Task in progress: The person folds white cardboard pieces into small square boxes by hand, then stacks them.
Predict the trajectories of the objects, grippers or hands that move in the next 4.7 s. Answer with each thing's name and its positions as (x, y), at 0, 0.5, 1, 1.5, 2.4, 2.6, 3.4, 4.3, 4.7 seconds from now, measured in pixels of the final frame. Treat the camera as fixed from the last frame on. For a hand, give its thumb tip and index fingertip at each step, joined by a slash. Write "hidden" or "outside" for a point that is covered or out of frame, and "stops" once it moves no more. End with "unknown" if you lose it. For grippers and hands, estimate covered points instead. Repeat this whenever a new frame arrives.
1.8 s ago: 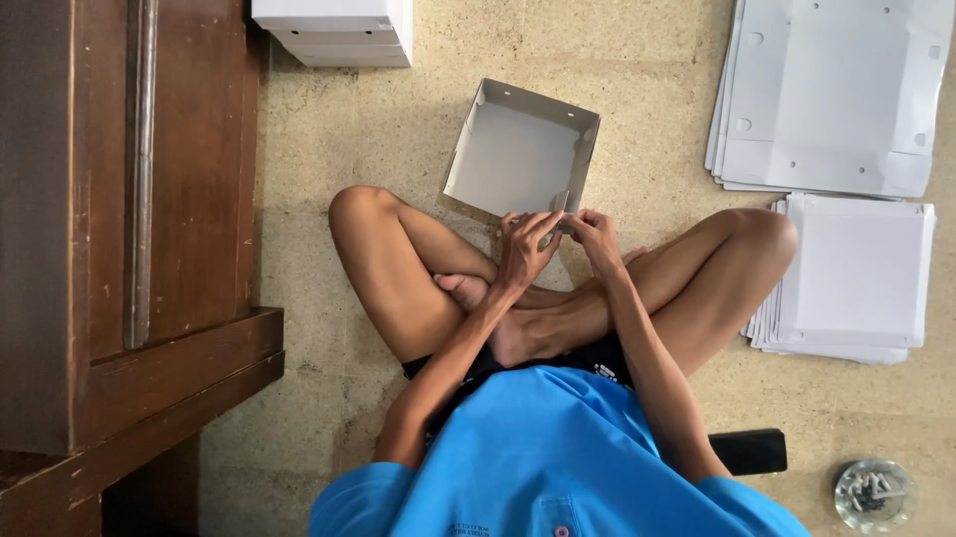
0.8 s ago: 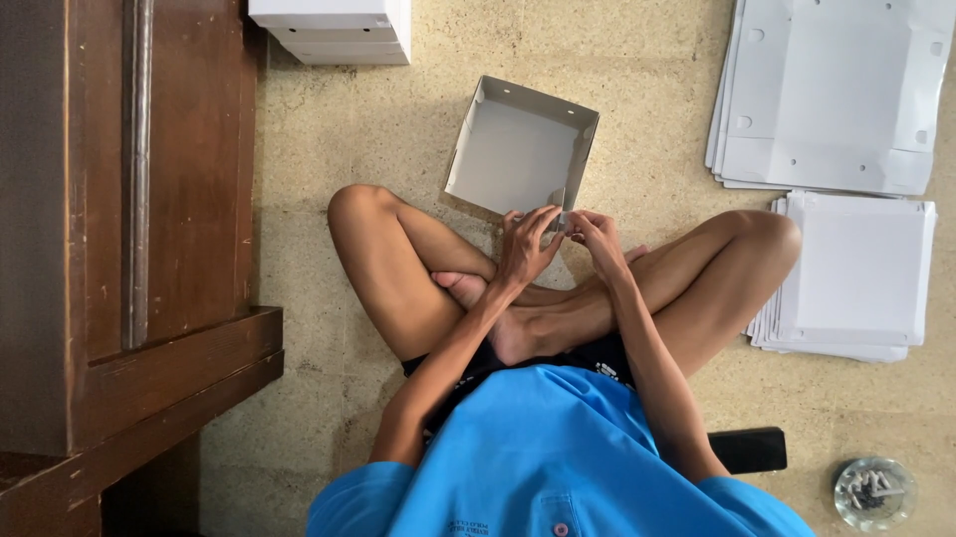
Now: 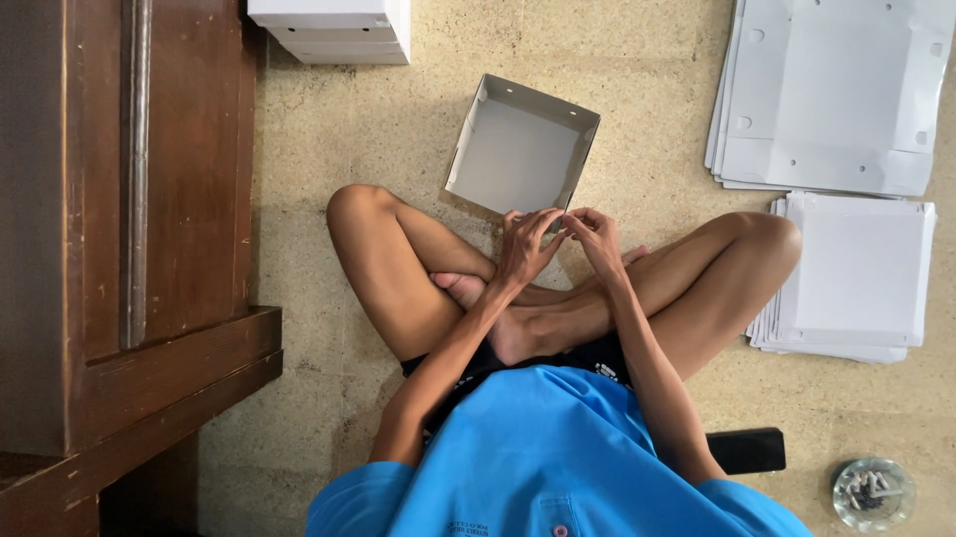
deep open cardboard box: (523, 152) (527, 153) (562, 173) (544, 189) (539, 194) (540, 201) (543, 198) (550, 194) (559, 200)
left hand: (566, 234)/(566, 211) (560, 233)/(563, 215) (564, 255)/(567, 251) (573, 261)/(587, 247) (598, 273)/(592, 249) (567, 246)/(553, 218) (488, 224)/(477, 199) (490, 154)/(488, 139) (508, 238)/(482, 228)
right hand: (563, 215)/(563, 218) (561, 217)/(565, 222) (621, 199)/(630, 205) (608, 187)/(614, 195) (607, 180)/(611, 190) (601, 169)/(614, 179) (585, 244)/(595, 208) (600, 152)/(606, 138) (625, 168)/(650, 137)

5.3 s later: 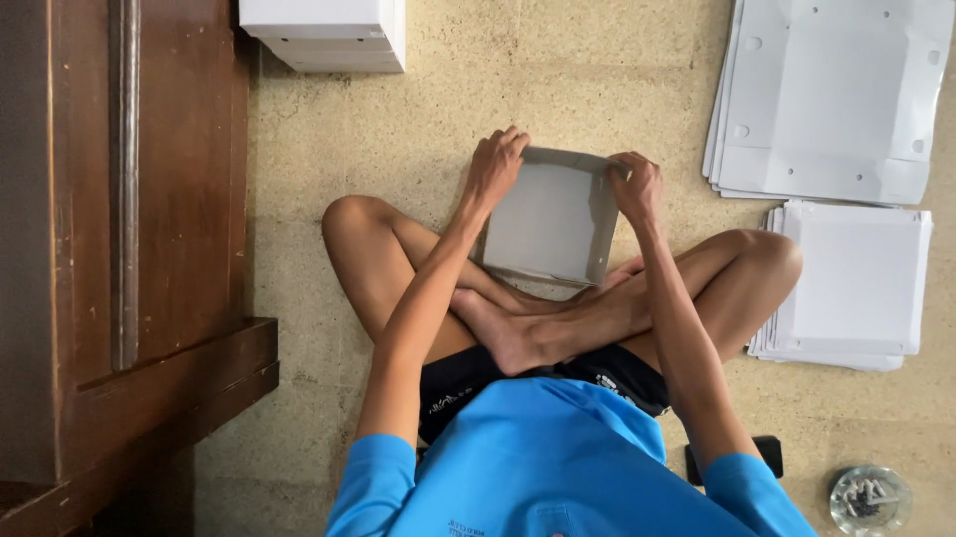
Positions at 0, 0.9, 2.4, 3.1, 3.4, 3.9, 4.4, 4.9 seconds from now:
deep open cardboard box: (551, 216) (567, 202) (562, 209) stops
left hand: (518, 160)/(524, 145) (496, 225)/(493, 230) (522, 154)/(515, 136) (527, 184)/(509, 154) (512, 182)/(497, 153) (524, 191)/(504, 155) (533, 200)/(506, 158) (499, 182)/(493, 173)
right hand: (608, 168)/(607, 158) (636, 175)/(634, 161) (622, 172)/(644, 144) (620, 189)/(632, 168) (635, 186)/(640, 164) (628, 187)/(635, 165) (617, 193)/(628, 172) (603, 215)/(630, 175)

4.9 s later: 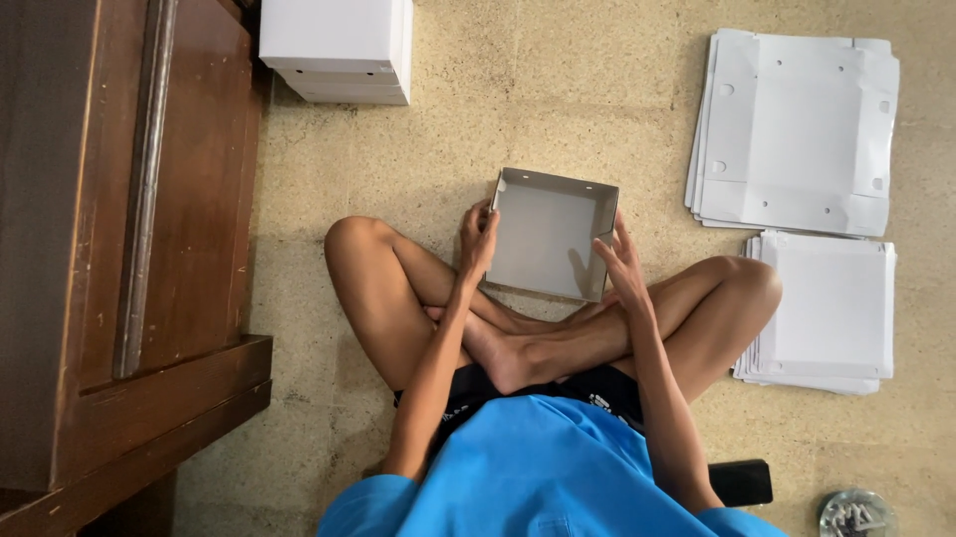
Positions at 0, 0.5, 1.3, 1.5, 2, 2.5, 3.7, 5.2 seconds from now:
deep open cardboard box: (550, 234) (444, 165) (478, 150) (480, 142) (469, 63) (458, 21) (581, 39) (581, 39)
left hand: (498, 209)/(491, 201) (399, 189)/(373, 166) (451, 181)/(437, 173) (450, 181)/(428, 175) (451, 162)/(422, 145) (425, 130)/(412, 120) (505, 203)/(500, 196) unknown
right hand: (595, 241)/(619, 205) (584, 237)/(604, 207) (556, 236)/(572, 204) (544, 202)/(555, 177) (521, 168)/(534, 142) (517, 129)/(525, 116) (552, 246)/(554, 227) (707, 298)/(699, 278)

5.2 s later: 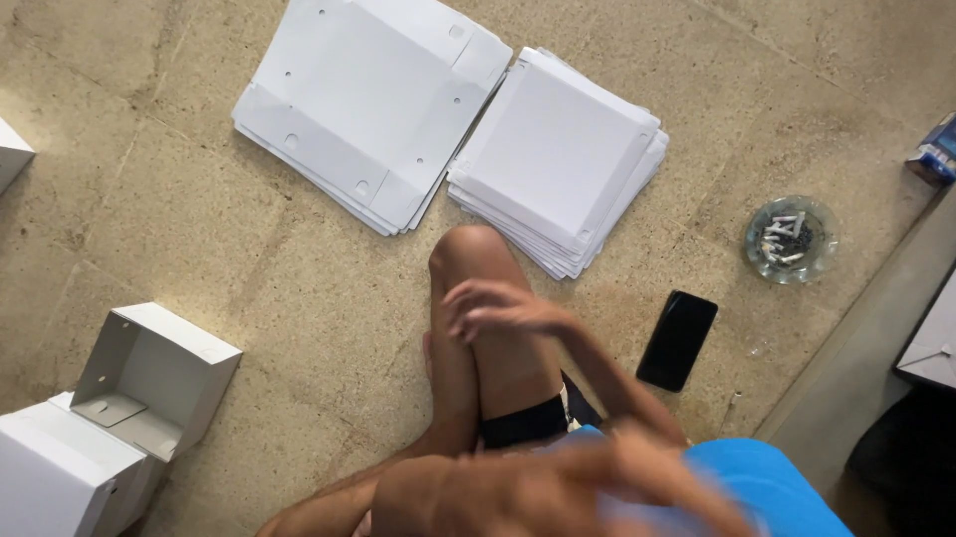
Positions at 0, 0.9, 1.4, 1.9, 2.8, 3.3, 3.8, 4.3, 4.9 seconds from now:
shallow white cardboard lid: (556, 154) (559, 162) (585, 164) (276, 362) (333, 395) (319, 384) (317, 384) (316, 393) (303, 406)
right hand: (483, 330)/(464, 318) (610, 153)/(652, 115) (672, 127)/(675, 108) (375, 360)/(368, 359) (388, 439)/(373, 422) (365, 453)/(356, 442) (354, 445)/(355, 443) (349, 448)/(354, 446) (340, 458)/(336, 454)

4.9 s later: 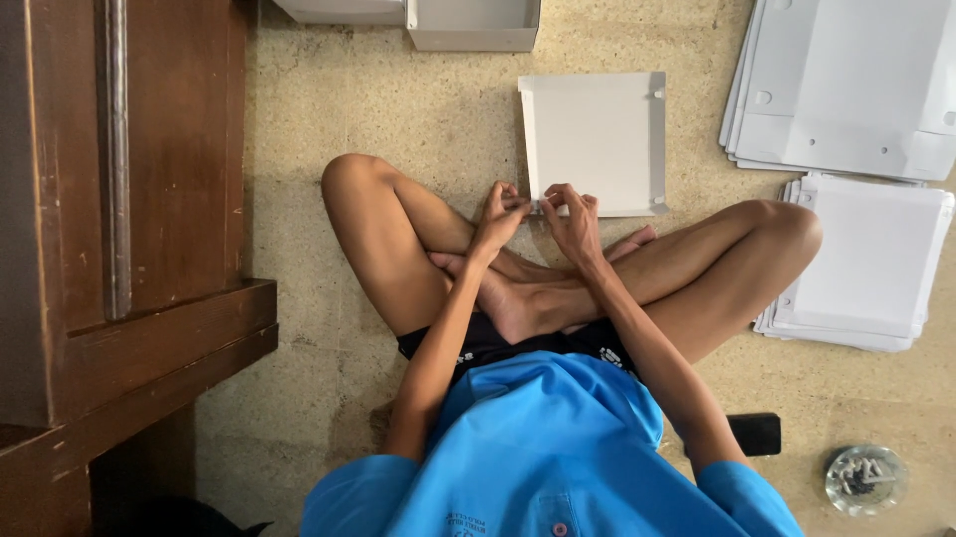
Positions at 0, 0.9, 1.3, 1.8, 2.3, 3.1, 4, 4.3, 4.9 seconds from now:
left hand: (528, 204)/(515, 193) (531, 193)/(512, 187) (531, 193)/(511, 187) (531, 196)/(512, 188) (532, 197)/(512, 186) (529, 200)/(514, 187) (532, 197)/(525, 190) (533, 198)/(533, 192) (542, 214)/(536, 203)

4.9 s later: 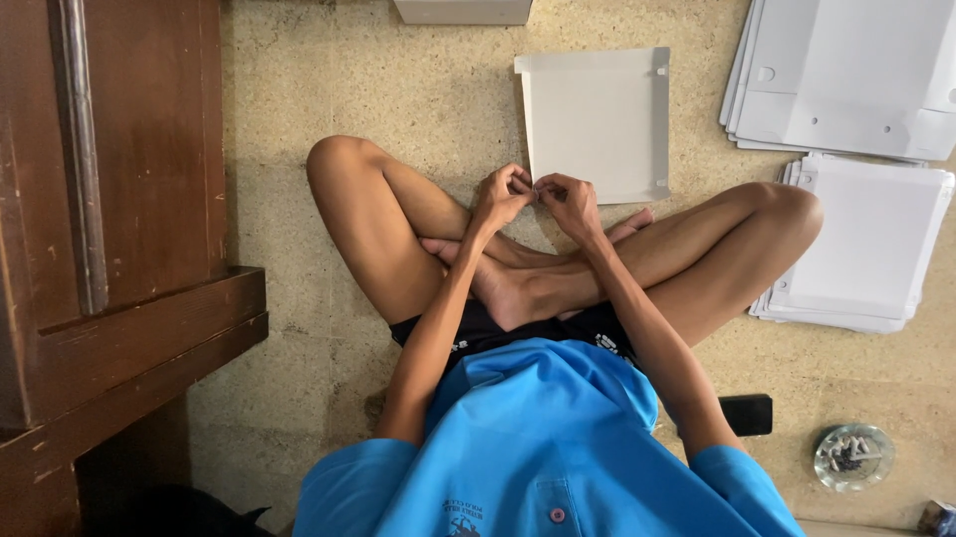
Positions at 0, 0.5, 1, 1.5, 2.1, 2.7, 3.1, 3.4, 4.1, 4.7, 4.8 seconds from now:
shallow white cardboard lid: (596, 127) (593, 126) (577, 116) (586, 108) (580, 105) (574, 117) (550, 140) (539, 146) (531, 147) stops
left hand: (537, 196)/(531, 185) (534, 200)/(530, 184) (530, 195)/(524, 179) (515, 173)/(493, 147) (520, 170)/(514, 164) (535, 185)/(524, 192) (568, 224)/(563, 224) (586, 220)/(579, 209) (582, 242)/(581, 189) (575, 232)/(578, 223) (575, 237)/(574, 225)
right hand: (540, 192)/(535, 186) (541, 193)/(537, 191) (537, 204)/(540, 199) (588, 206)/(585, 198) (607, 199)/(614, 190) (630, 189)/(629, 187) (626, 181)/(641, 148) (589, 189)/(609, 174) (588, 198)/(595, 180) (587, 200)/(595, 172) (585, 203)/(595, 172)

